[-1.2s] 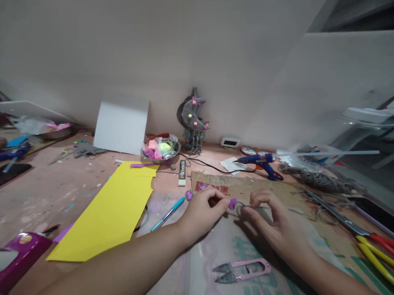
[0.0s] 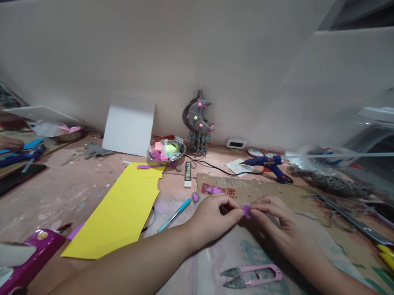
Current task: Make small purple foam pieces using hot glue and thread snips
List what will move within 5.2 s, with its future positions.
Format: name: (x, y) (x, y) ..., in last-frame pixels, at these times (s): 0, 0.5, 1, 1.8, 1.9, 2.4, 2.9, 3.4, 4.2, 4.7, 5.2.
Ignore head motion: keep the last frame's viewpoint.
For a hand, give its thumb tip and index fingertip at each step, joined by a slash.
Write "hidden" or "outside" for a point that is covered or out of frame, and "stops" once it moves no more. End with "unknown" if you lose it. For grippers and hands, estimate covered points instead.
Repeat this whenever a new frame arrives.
right hand: (252, 210)/(249, 217) (250, 214)/(247, 217) (252, 212)/(250, 219) (253, 214)/(252, 223) (251, 214)/(251, 223) (249, 212)/(247, 217) (250, 212)/(252, 224) (267, 205)/(262, 206) (280, 198)/(279, 208) (251, 210)/(246, 217) (251, 209)/(249, 216)

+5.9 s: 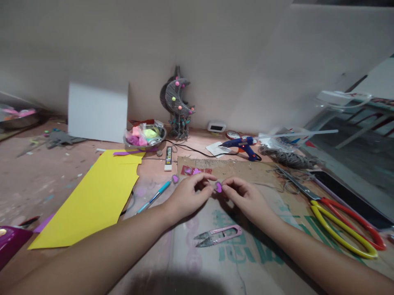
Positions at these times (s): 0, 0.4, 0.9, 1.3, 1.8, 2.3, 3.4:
small purple foam piece on grey twine: (219, 187) (217, 191) (215, 188) (215, 186) (214, 184) (211, 182) (209, 182)
blue hot glue gun: (243, 145) (243, 145) (243, 145) (243, 145) (246, 140) (254, 176) (241, 193)
left hand: (214, 187)/(218, 181) (215, 188)/(217, 193) (212, 182)/(213, 189) (211, 179)/(214, 187) (210, 177)/(212, 186) (208, 176)/(209, 185) (207, 179)/(206, 187)
right hand: (222, 186)/(221, 191) (220, 190)/(219, 195) (248, 168)/(250, 172) (246, 153)/(249, 146) (241, 149)/(246, 154) (249, 187)/(246, 191) (235, 204)/(246, 207)

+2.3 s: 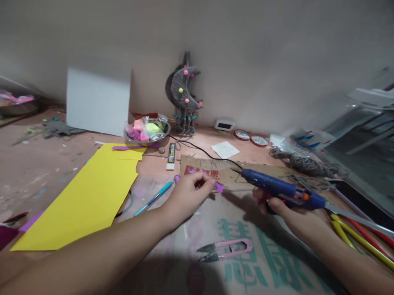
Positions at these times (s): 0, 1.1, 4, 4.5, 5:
blue hot glue gun: (283, 191) (265, 211) (270, 209) hidden hidden
right hand: (264, 196)/(258, 199) (247, 215)/(258, 219) (256, 208)/(253, 210) unknown

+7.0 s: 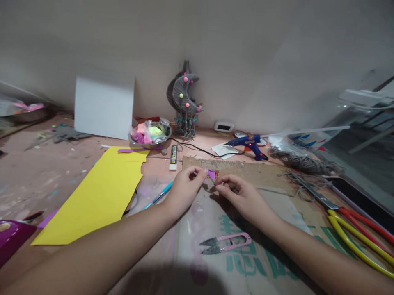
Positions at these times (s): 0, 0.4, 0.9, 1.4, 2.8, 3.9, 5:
small purple foam piece on grey twine: (212, 175) (215, 180) (215, 181) (214, 180) (219, 182) stops
left hand: (208, 169)/(208, 177) (211, 174)/(210, 182) (210, 175)/(210, 182) (209, 174)/(210, 182) (215, 177)/(217, 186) (216, 181)/(216, 186) (217, 181)/(216, 187)
right hand: (217, 184)/(216, 185) (223, 178)/(217, 177) (221, 184)/(219, 186) (225, 186)/(223, 188) (221, 178)/(221, 186) (220, 182)/(219, 184) (219, 182)/(220, 187)

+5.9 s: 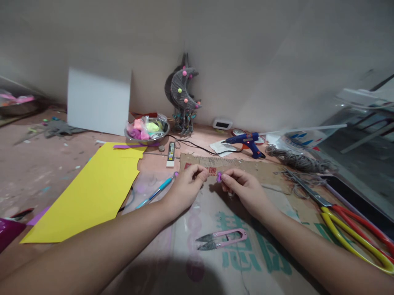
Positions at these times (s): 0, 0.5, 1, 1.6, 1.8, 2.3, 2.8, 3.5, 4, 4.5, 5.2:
small purple foam piece on grey twine: (219, 176) (218, 178) (216, 180) (218, 178) (219, 178) (219, 177) (215, 184) (214, 177) (216, 181) (220, 183) (215, 176)
left hand: (207, 171)/(207, 178) (209, 173)/(209, 176) (216, 180)/(215, 187) (212, 173)/(214, 184) (201, 163)/(207, 175) (204, 166)/(206, 179) (213, 174)/(214, 182) (211, 170)/(211, 178) (214, 174)/(213, 181) (217, 178)/(214, 185) (212, 172)/(209, 180)
right hand: (221, 175)/(223, 183) (220, 176)/(221, 185) (220, 177)/(221, 186) (220, 177)/(221, 186) (221, 175)/(224, 186) (220, 174)/(223, 186) (218, 179)/(222, 189) (218, 190)/(216, 192) (221, 181)/(221, 191) (226, 179)/(225, 190) (226, 243)/(212, 233)

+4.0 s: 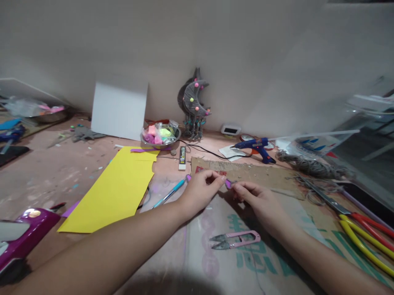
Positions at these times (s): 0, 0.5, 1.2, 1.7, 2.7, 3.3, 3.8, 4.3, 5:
small purple foam piece on grey twine: (228, 184) (232, 186) (227, 178) (226, 181) (227, 184) (227, 184) (227, 183) (228, 182) (237, 189)
pink thread snips: (235, 240) (235, 240) (228, 236) (242, 197) (241, 193) (240, 193) (236, 200) (230, 223) (236, 227)
left hand: (226, 177)/(225, 184) (229, 181)/(226, 187) (223, 175)/(221, 183) (223, 176)/(219, 185) (224, 180)/(220, 188) (224, 180)/(220, 188) (224, 179)/(220, 186) (225, 178)/(221, 186) (232, 191)/(230, 196)
right hand: (233, 184)/(232, 194) (238, 182)/(236, 192) (240, 244)/(225, 234) (242, 203)/(237, 191) (242, 201)/(237, 188) (242, 202)/(237, 189) (241, 208)/(236, 193) (236, 220)/(229, 212) (245, 191)/(238, 196)

